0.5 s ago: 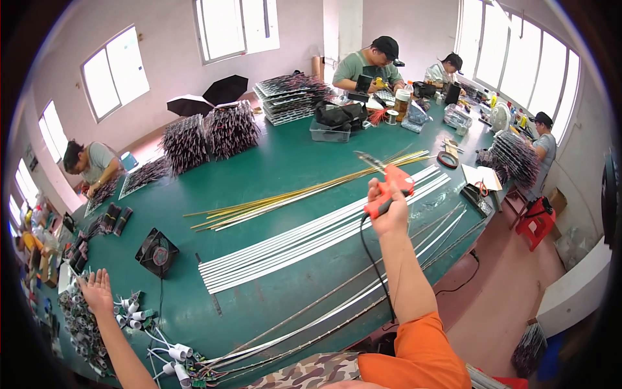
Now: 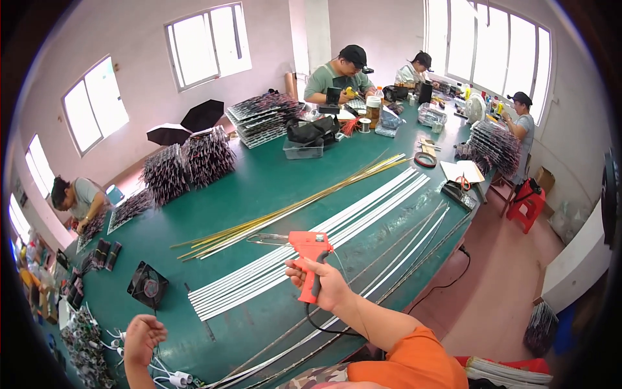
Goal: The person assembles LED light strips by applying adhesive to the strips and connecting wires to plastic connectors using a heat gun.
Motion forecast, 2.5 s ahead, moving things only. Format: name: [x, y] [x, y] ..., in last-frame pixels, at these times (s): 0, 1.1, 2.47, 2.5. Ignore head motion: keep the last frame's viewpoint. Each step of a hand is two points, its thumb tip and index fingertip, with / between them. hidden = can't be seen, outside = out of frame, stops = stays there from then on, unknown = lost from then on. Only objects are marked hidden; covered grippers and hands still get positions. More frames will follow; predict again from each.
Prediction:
red soldering gun: [308, 249] [320, 244] [257, 306] [258, 308]
left hand: [135, 315]/[148, 318] [149, 345]/[146, 337] [242, 302]/[247, 305] [243, 301]/[248, 305]
right hand: [308, 259]/[297, 256] [325, 252]/[315, 249] [262, 325]/[260, 289] [265, 326]/[260, 291]

